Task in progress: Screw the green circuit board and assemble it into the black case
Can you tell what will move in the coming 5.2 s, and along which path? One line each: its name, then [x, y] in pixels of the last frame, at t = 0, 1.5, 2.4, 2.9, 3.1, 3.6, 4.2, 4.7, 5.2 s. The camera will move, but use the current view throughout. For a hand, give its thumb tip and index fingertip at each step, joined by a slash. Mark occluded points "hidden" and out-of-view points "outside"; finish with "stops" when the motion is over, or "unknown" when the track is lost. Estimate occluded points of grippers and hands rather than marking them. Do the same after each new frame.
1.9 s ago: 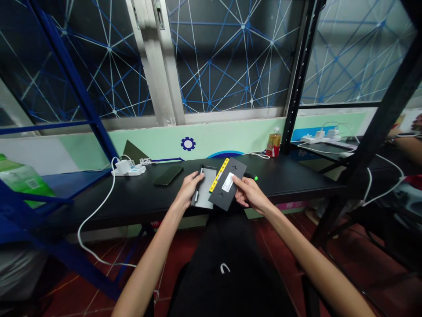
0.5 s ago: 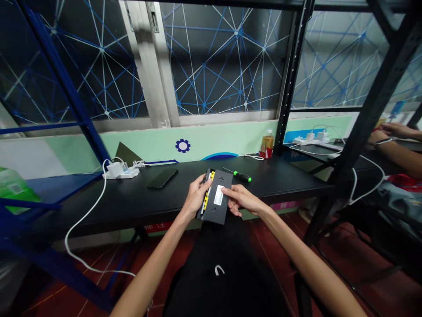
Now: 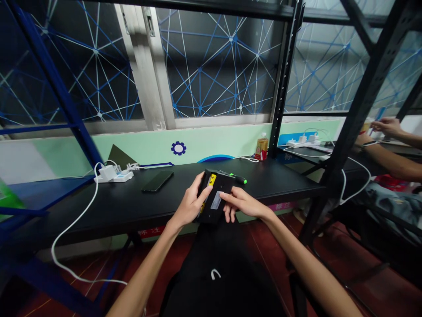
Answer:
left hand: [211, 186]/[211, 171] [206, 186]/[208, 170] [208, 180]/[208, 176] [209, 184]/[211, 180] [209, 183]/[211, 181] [207, 182]/[210, 180] [212, 185]/[209, 172] stops
right hand: [220, 195]/[223, 203] [220, 198]/[218, 197] [217, 186]/[223, 198] [218, 188]/[223, 200] [218, 187]/[224, 201] [217, 188]/[222, 201] [218, 190]/[225, 201] [219, 192]/[226, 207] [220, 194]/[231, 214]

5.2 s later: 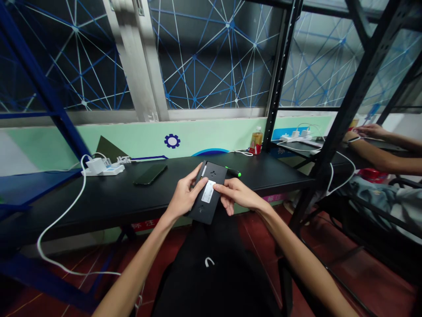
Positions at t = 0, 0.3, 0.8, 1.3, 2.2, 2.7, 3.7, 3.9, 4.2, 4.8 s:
black case panel with white label and yellow port strip: [208, 192] [209, 191] [209, 192] [211, 192] [210, 192] [208, 193] [202, 194] [189, 189] [179, 175] [183, 180]
black case shell with gray interior: [200, 189] [200, 189] [198, 190] [200, 191] [200, 191] [203, 194] [199, 195] [188, 189] [180, 179] [183, 183]
green and black screwdriver: [230, 170] [230, 170] [230, 170] [230, 170] [230, 170] [230, 170] [230, 170] [224, 170] [228, 169] [237, 162]
left hand: [208, 178]/[203, 162] [205, 175]/[203, 163] [205, 176]/[205, 167] [208, 180]/[204, 170] [206, 180]/[204, 169] [207, 183]/[204, 169] [210, 183]/[207, 180] [195, 176]/[191, 167] [189, 177]/[182, 158] [189, 187]/[189, 168]
right hand: [214, 186]/[225, 206] [213, 185]/[224, 201] [213, 184]/[221, 195] [213, 185]/[224, 197] [215, 184]/[225, 195] [213, 186]/[223, 197] [204, 192]/[209, 201] [223, 172]/[222, 180] [232, 173]/[238, 170] [241, 162]/[242, 163]

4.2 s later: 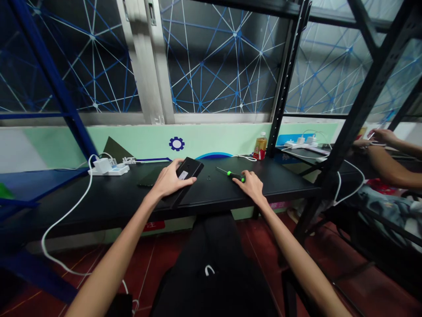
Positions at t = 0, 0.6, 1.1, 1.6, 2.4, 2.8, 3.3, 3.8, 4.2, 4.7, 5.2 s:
black case panel with white label and yellow port strip: [183, 179] [186, 184] [180, 189] stops
black case shell with gray interior: [184, 182] [186, 186] [180, 191] stops
green and black screwdriver: [232, 174] [241, 167] [234, 172] [230, 174] [222, 175] [222, 176] [221, 176] [229, 176] [227, 179] stops
left hand: [193, 181]/[187, 162] [192, 191]/[193, 172] [190, 190]/[197, 179] [192, 189]/[198, 176] [192, 184]/[195, 184] [192, 186]/[196, 186] [191, 185]/[192, 180] [197, 192]/[192, 184] stops
right hand: [235, 179]/[242, 175] [245, 167]/[246, 168] [242, 169]/[242, 167] [238, 171]/[238, 169] [236, 170]/[233, 169] [235, 171]/[232, 170] [235, 170]/[233, 167] [239, 169]/[241, 171] [237, 172]/[239, 174] stops

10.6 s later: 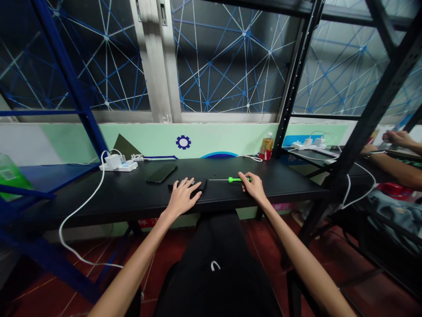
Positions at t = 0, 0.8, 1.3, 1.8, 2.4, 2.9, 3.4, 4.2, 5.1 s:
left hand: [200, 192]/[200, 183] [201, 193]/[200, 184] [202, 193]/[201, 183] [202, 193]/[200, 184] [201, 193]/[200, 184] [202, 193]/[200, 183] [202, 192]/[201, 182] [203, 192]/[203, 181] [196, 181]/[196, 180]

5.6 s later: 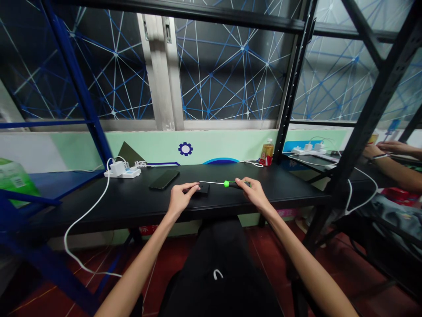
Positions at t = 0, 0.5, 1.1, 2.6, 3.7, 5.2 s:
left hand: [198, 185]/[200, 185] [193, 181]/[193, 188] [190, 184]/[185, 193] [194, 185]/[188, 194] [196, 188]/[192, 199] [193, 189]/[189, 201]

